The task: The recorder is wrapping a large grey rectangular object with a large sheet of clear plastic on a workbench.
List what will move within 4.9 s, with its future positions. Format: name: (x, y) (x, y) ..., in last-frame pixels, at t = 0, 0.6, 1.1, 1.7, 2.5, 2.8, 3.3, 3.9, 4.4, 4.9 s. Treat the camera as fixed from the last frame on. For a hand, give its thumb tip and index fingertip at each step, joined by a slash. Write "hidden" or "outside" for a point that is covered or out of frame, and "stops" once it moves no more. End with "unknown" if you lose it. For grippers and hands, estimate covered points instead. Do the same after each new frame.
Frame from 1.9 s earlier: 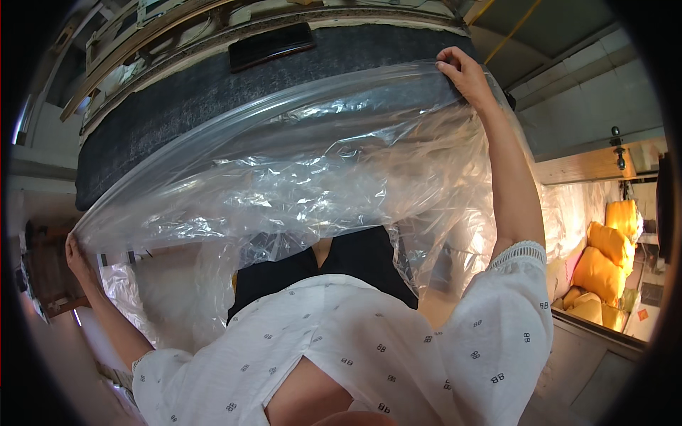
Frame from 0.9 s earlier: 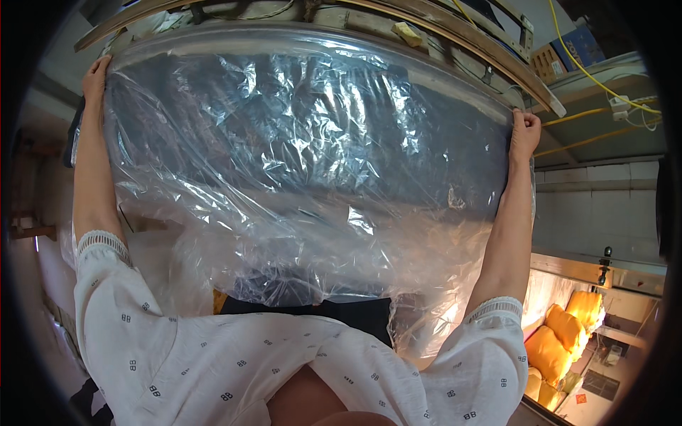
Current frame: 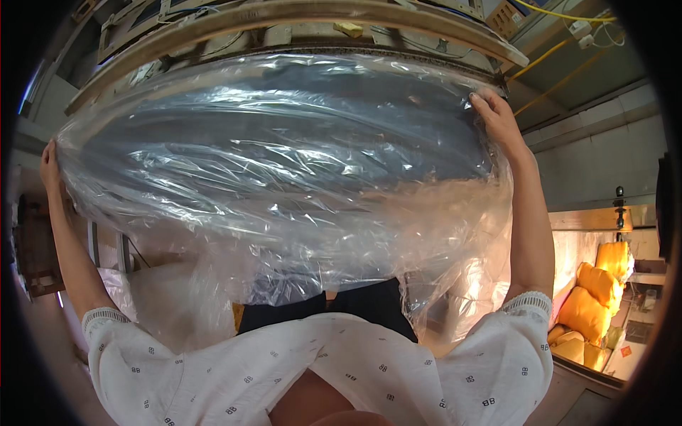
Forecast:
large clear plastic sheet: (298, 176) (371, 244) (404, 244) (377, 212) (298, 202) (282, 222) (267, 217) (324, 212) (361, 202) (353, 200)
left hand: (53, 144)/(57, 141) (419, 162)/(415, 157) (103, 156)/(103, 157) (91, 198)/(94, 201) (131, 120)/(131, 121) (127, 110)/(127, 113) (125, 116)/(129, 122) (114, 120)/(113, 123) (118, 137)/(116, 136) (102, 160)/(101, 158)
right hand: (475, 98)/(478, 104) (468, 222)/(484, 224) (581, 223)/(582, 222) (505, 119)/(522, 101) (507, 106)/(510, 109) (412, 96)/(421, 91) (274, 191)/(275, 207) (529, 218)/(508, 189) (534, 193)/(527, 197) (579, 182)/(569, 188)

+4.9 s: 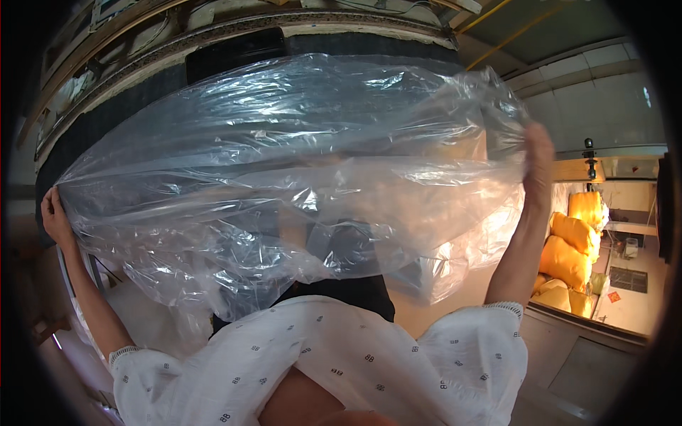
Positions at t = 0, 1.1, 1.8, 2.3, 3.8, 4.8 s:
large clear plastic sheet: (298, 176) (286, 202) (237, 178) (237, 159) (254, 211) (359, 209)
left hand: (52, 191)/(52, 188) (40, 301)/(36, 295) (30, 187)/(30, 185) (44, 136)/(42, 140) (48, 323)/(48, 319) (387, 124)/(388, 115)
right hand: (543, 133)/(534, 139) (437, 87)/(447, 84) (434, 34)/(433, 35) (431, 26)/(435, 30) (372, 106)/(369, 99) (443, 135)/(439, 118)

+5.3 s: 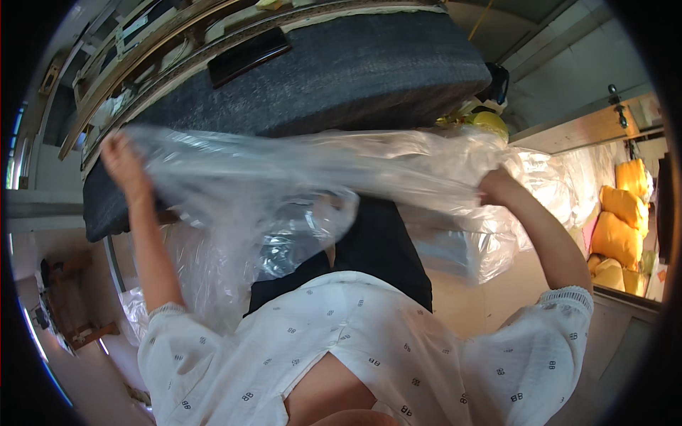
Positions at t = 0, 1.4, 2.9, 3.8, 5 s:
large clear plastic sheet: (298, 186) (263, 172) (200, 186) (264, 183) (294, 147)
left hand: (121, 135)/(120, 135) (91, 190)/(93, 189) (86, 185)/(87, 185) (104, 150)/(105, 149) (88, 212)/(87, 213)
right hand: (486, 206)/(485, 196) (469, 33)/(470, 34) (316, 154)/(313, 143) unknown

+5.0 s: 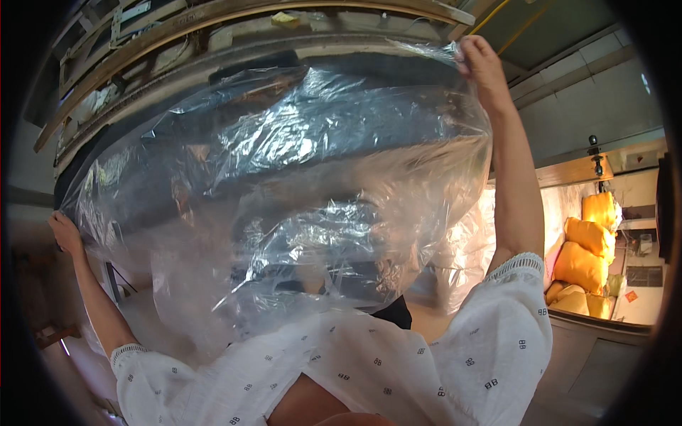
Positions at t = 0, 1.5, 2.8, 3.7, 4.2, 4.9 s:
large clear plastic sheet: (293, 181) (240, 213) (248, 169) (286, 199) (336, 218) (339, 191)
left hand: (57, 213)/(55, 213) (42, 210)/(45, 206) (48, 168)/(52, 165) (84, 150)/(83, 141) (293, 128)/(287, 122) (196, 152)/(190, 159)
right hand: (463, 46)/(460, 48) (466, 44)/(465, 41) (463, 36)/(468, 46) (444, 234)/(451, 229) (422, 233)/(424, 232) (464, 105)/(461, 107)

